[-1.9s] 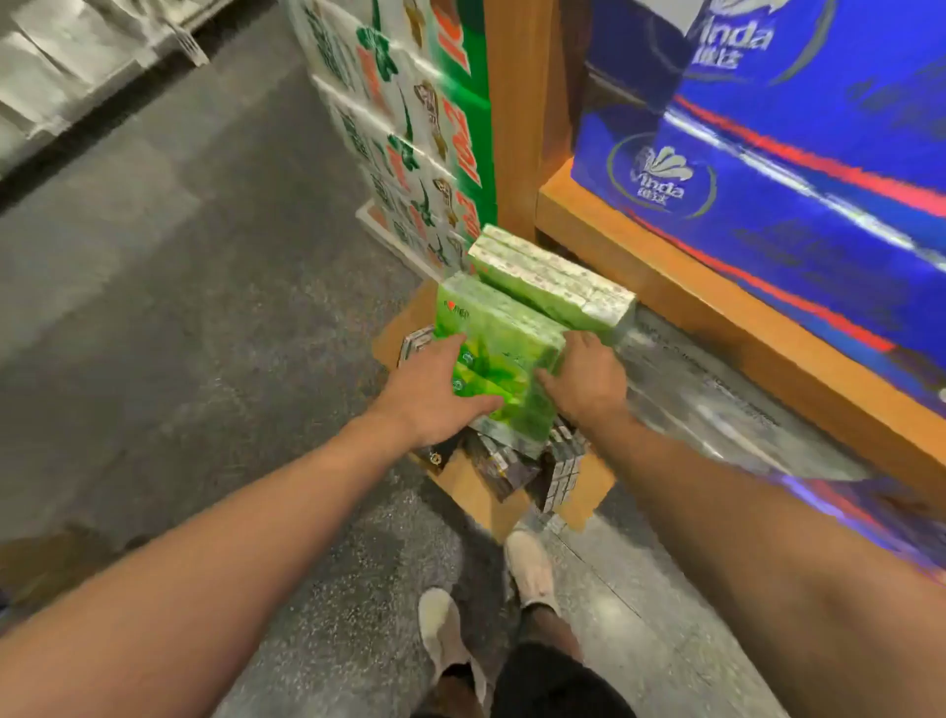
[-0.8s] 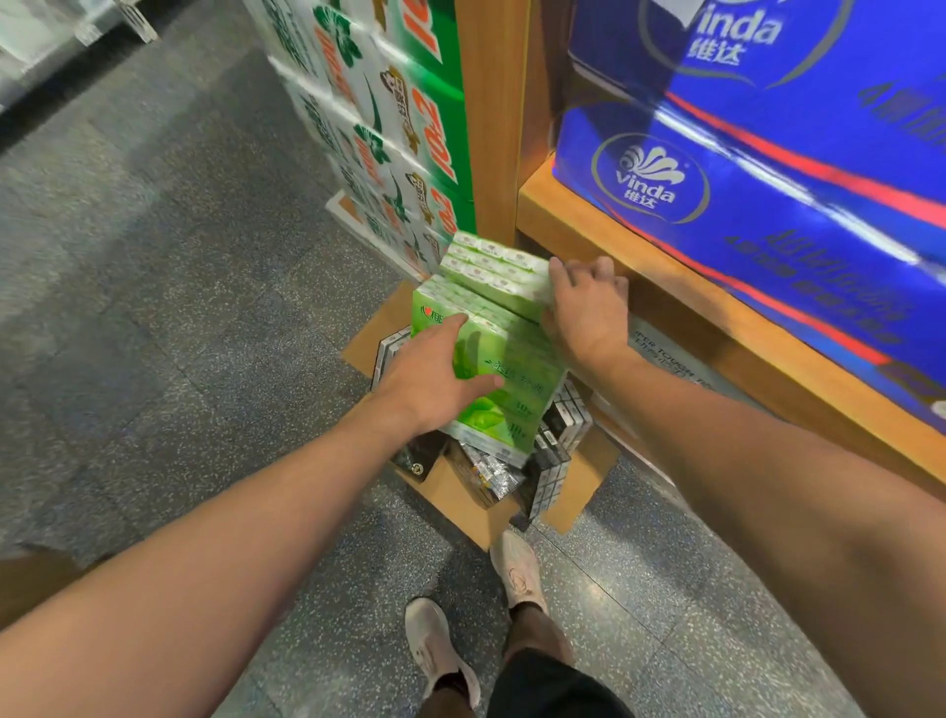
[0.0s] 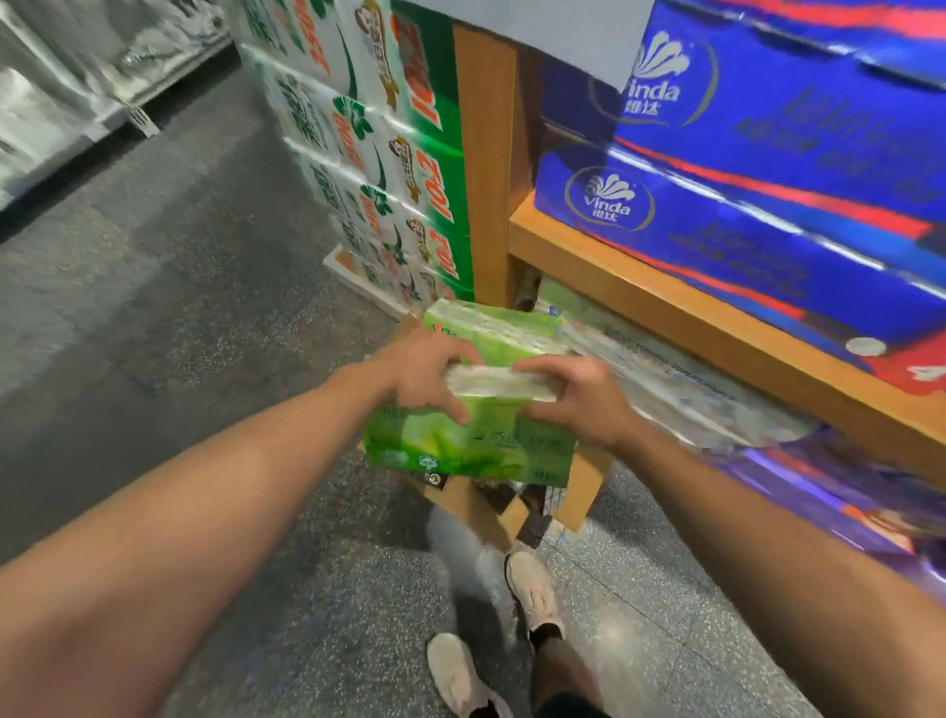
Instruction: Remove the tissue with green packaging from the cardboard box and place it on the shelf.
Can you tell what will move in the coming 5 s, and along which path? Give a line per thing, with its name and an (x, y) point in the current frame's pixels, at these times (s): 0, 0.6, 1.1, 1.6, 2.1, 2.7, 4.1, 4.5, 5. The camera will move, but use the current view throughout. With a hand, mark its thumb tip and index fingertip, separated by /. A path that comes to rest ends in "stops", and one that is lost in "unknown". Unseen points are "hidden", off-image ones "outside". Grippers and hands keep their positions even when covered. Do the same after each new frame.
green tissue multipack: (470, 426) (401, 394) (310, 446) hidden hidden hidden hidden hidden hidden
green tissue multipack: (500, 335) (472, 334) (435, 340) outside hidden hidden hidden hidden hidden
left hand: (470, 425)/(479, 369) (409, 404)/(394, 368) (324, 449)/(292, 416) unknown
right hand: (519, 413)/(517, 370) (496, 370)/(514, 337) (443, 349)/(470, 315) outside unknown

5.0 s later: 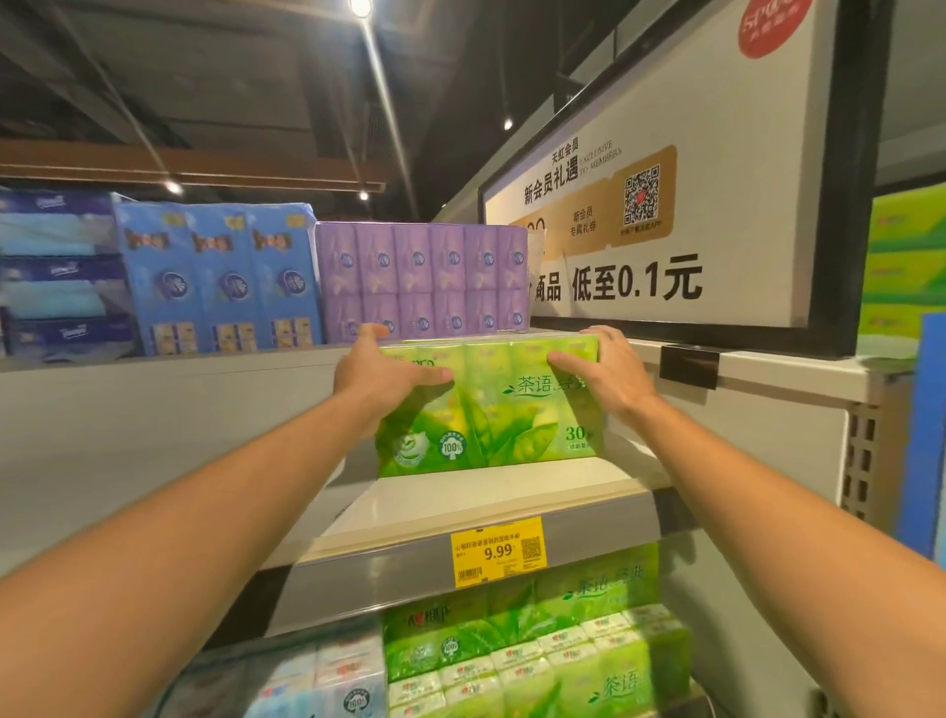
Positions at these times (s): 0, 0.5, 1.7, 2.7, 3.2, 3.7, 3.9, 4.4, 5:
green tissue multipack: (488, 404) (491, 406) (581, 433) (584, 435) (570, 504) hidden hidden hidden hidden
left hand: (454, 368)/(392, 331) (449, 375)/(418, 362) (538, 411)/(475, 373) (526, 442)/(408, 378) outside/(739, 674) unknown
right hand: (545, 353)/(578, 343) (550, 406)/(574, 352) (639, 415)/(664, 363) (631, 423)/(688, 360) outside unknown

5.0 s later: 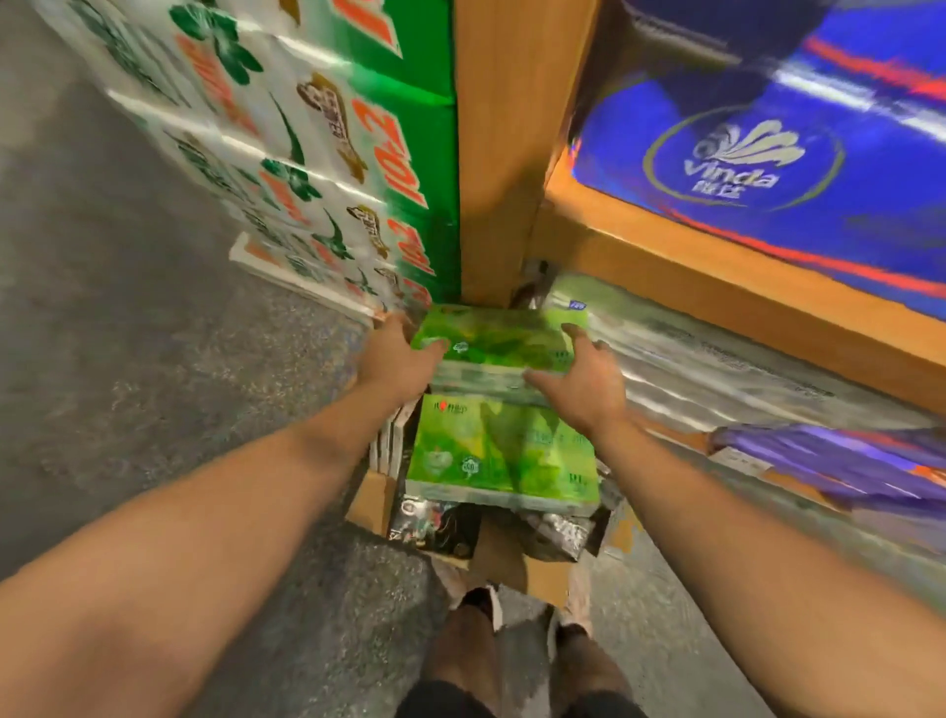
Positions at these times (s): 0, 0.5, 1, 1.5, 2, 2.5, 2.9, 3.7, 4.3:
green tissue multipack: (495, 348) (504, 348) (504, 395) (477, 412) (355, 381) (366, 378) (360, 369) (361, 364) (277, 373)
green tissue multipack: hidden hidden (519, 348) (519, 348) (488, 342) (484, 342) (486, 337) (472, 349) (322, 310)
left hand: (450, 337)/(412, 326) (451, 334)/(417, 341) (440, 388)/(446, 388) (424, 402)/(416, 397) (291, 383)/(295, 378) (317, 390)/(289, 377) (331, 384)/(302, 372) (367, 377)/(308, 354) (303, 393)/(263, 367)
right hand: (524, 370)/(565, 329) (520, 363)/(558, 337) (547, 429)/(582, 397) (531, 421)/(581, 379) (498, 363)/(495, 327) (509, 361)/(507, 332) (511, 379)/(525, 331) (468, 411)/(502, 354) (307, 425)/(330, 355)

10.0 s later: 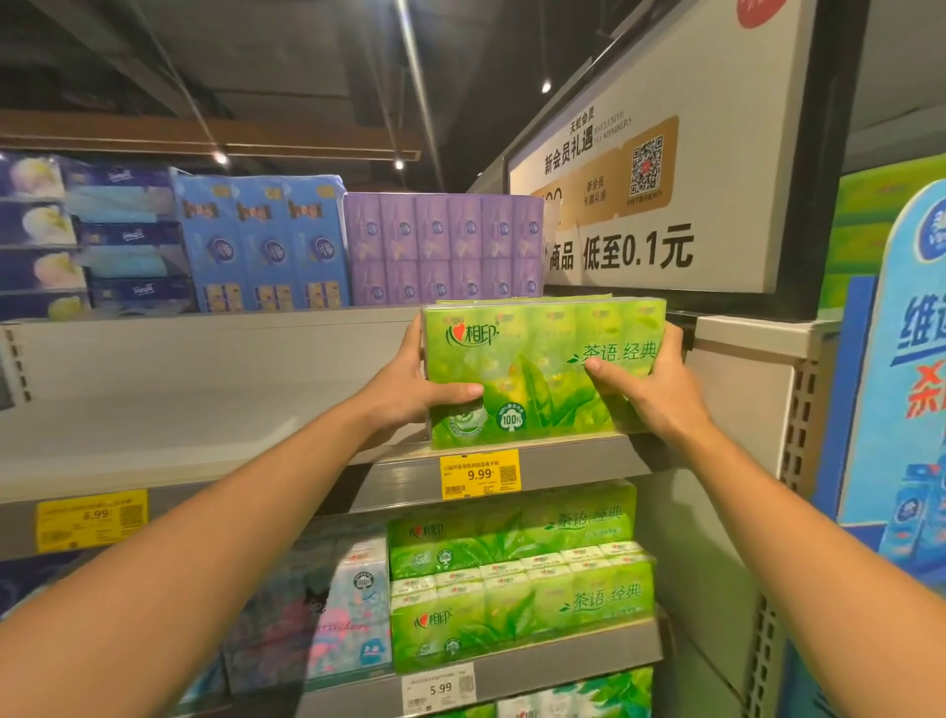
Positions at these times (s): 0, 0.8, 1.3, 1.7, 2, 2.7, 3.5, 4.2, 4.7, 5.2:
green tissue multipack: hidden hidden (422, 358) (440, 367) (443, 363) (432, 347) (406, 321) (406, 321) (419, 344) (420, 345)
left hand: (478, 395)/(453, 317) (391, 296)/(415, 334) (404, 322)/(411, 328) (451, 347)/(439, 356) (447, 350)/(449, 349) (428, 347)/(421, 293) (468, 347)/(433, 286) (485, 384)/(435, 301) (425, 315)/(398, 299) (427, 339)/(441, 307)
right hand: (586, 361)/(637, 331) (456, 289)/(485, 244) (354, 300)/(377, 251) (402, 329)/(421, 286) (412, 329)/(424, 292) (421, 309)/(424, 294) (563, 315)/(632, 262) (560, 386)/(618, 299) (402, 341)/(423, 258) (419, 335)/(416, 298)

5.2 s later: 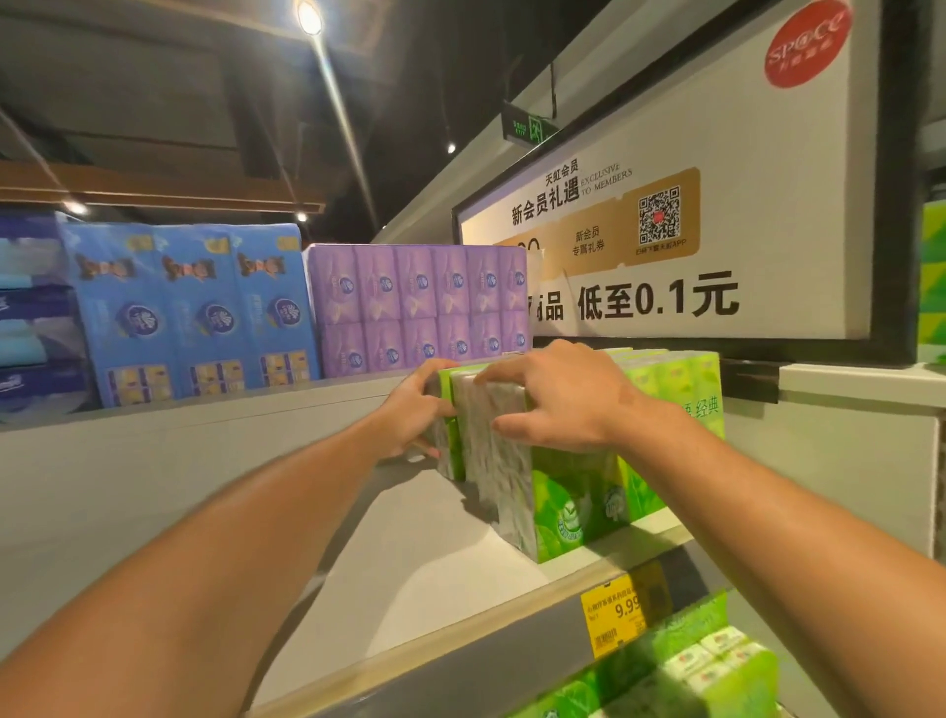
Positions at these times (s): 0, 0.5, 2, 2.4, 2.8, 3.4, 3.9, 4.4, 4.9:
left hand: (452, 415)/(466, 375) (456, 418)/(452, 350) unknown

